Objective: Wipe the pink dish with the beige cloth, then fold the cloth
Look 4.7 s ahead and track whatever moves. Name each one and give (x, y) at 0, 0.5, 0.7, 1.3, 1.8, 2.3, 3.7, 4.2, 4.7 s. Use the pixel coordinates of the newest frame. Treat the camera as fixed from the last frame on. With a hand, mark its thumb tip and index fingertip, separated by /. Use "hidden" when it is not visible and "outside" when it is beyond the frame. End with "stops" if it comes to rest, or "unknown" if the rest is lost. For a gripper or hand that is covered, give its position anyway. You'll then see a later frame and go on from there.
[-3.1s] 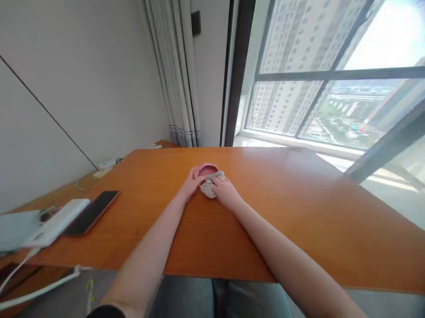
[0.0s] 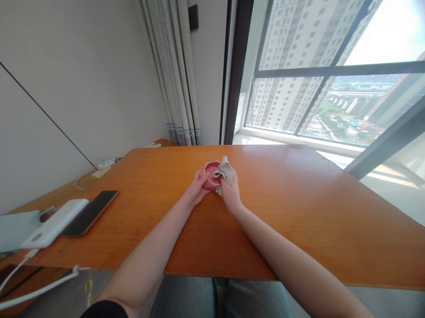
pink dish: (212, 176) (208, 175) (211, 176) (207, 172) (214, 187) (218, 183) (209, 171) (217, 179) (216, 179)
beige cloth: (224, 172) (219, 172) (222, 174) (219, 170) (219, 172) (225, 171) (226, 167) (229, 164) (232, 168)
left hand: (209, 172)/(209, 166) (207, 171)/(208, 166) (206, 170)/(211, 167) (207, 171)/(205, 164) (211, 175)/(215, 171) (209, 171)/(218, 173) (212, 174)/(203, 165) (208, 170)/(208, 167) (217, 178)/(208, 168)
right hand: (222, 177)/(223, 165) (217, 178)/(216, 167) (220, 180)/(216, 170) (214, 180)/(210, 170) (223, 178)/(216, 170) (230, 176)/(223, 170) (222, 174)/(225, 163) (227, 171)/(223, 167) (229, 171)/(226, 167)

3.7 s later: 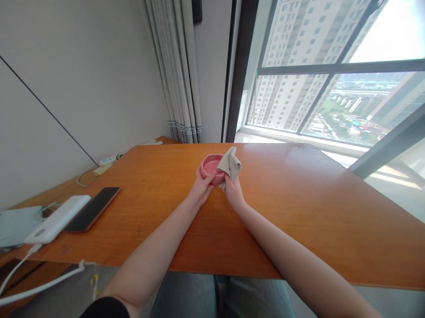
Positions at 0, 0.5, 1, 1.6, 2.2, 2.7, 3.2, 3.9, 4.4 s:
pink dish: (212, 169) (220, 177) (220, 177) (220, 176) (221, 175) (218, 176) (220, 177) (214, 173) (218, 175)
beige cloth: (230, 165) (232, 162) (236, 166) (236, 164) (241, 167) (236, 164) (237, 163) (233, 166) (236, 167)
left hand: (215, 171)/(206, 162) (212, 168)/(211, 165) (221, 176)/(211, 166) (214, 170)/(212, 168) (220, 174)/(214, 165) (206, 167)/(214, 166) (210, 168)/(218, 167) (208, 167)/(211, 165) (212, 170)/(211, 168)
right hand: (226, 172)/(228, 161) (231, 169)/(226, 165) (232, 169)/(229, 165) (233, 168)/(233, 160) (235, 169)/(234, 162) (232, 167)/(229, 163) (234, 167)/(232, 161) (230, 170)/(230, 164) (230, 170)/(231, 164)

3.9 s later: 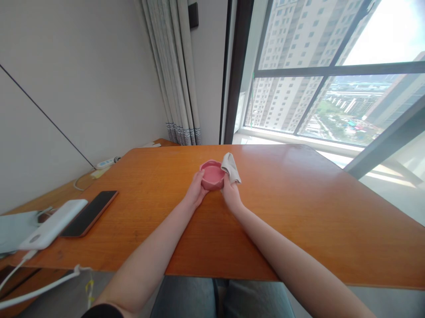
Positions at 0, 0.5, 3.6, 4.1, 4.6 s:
beige cloth: (230, 168) (233, 169) (220, 186) (230, 173) (230, 172)
right hand: (227, 172)/(227, 165) (227, 171)/(228, 165) (219, 176)/(216, 173) (228, 172)/(224, 173) (226, 171)/(223, 172)

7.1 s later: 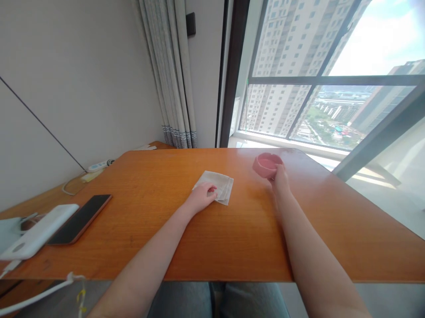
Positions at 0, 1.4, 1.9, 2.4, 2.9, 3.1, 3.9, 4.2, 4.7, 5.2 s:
pink dish: (267, 165) (275, 176) stops
beige cloth: (218, 187) (204, 183) (209, 181) (210, 182) (212, 185) (213, 186) (203, 177) (205, 186) stops
left hand: (216, 195)/(217, 191) (182, 176)/(178, 174) (201, 185)/(203, 183) (203, 193)/(203, 194) (189, 184)/(180, 187) (189, 185)/(185, 186) (213, 184)/(215, 180) (212, 187)/(216, 185) (219, 190)/(221, 187) (204, 186)/(200, 178)
right hand: (276, 164)/(273, 161) (257, 167)/(255, 159) (232, 186)/(228, 182) (233, 194)/(232, 193) (218, 187)/(221, 180) (216, 191)/(220, 182) (209, 195)/(212, 183) (221, 191)/(215, 180) (222, 188)/(222, 171) (210, 193)/(210, 183)

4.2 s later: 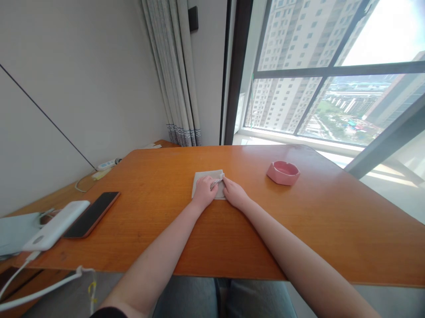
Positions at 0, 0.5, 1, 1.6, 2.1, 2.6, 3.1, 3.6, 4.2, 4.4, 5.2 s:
beige cloth: (209, 184) (211, 183) (210, 186) (212, 187) (221, 182) (292, 200) (310, 205) stops
left hand: (217, 185)/(221, 183) (223, 188)/(226, 185) (209, 184)/(204, 176) (207, 184)/(203, 170) (217, 182)/(211, 169) (222, 188)/(226, 178) (217, 186)/(215, 185) (209, 188)/(211, 188) (211, 191)/(215, 189) stops
right hand: (226, 188)/(219, 178) (226, 185)/(226, 169) (214, 190)/(215, 181) (218, 191)/(222, 175) (224, 179)/(219, 176) (297, 193)/(299, 183) (267, 185)/(265, 171) (210, 187)/(202, 182) (211, 188)/(204, 186) stops

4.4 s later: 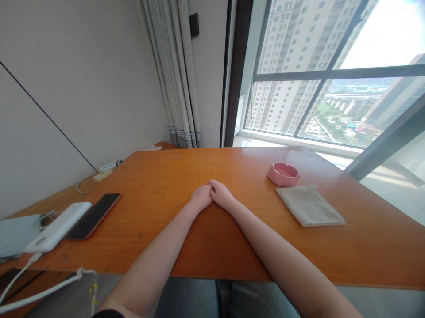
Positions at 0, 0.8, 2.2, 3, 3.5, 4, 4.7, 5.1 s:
pink dish: (284, 174) (284, 174) (246, 166) (163, 169) (145, 177) stops
beige cloth: (309, 206) (309, 206) (309, 206) (309, 206) (309, 206) (316, 204) (203, 197) (145, 204)
left hand: (212, 193)/(215, 191) (212, 193)/(215, 191) (217, 190)/(215, 173) (171, 178)/(165, 175) (156, 182)/(149, 179) (167, 179)/(162, 168) (190, 194)/(185, 180) (129, 206)/(137, 198)
right hand: (212, 190)/(205, 188) (212, 190)/(205, 188) (233, 174)/(236, 177) (218, 181)/(224, 167) (218, 182)/(222, 169) (280, 197)/(283, 191) (224, 174)/(221, 172) (225, 187)/(220, 185)

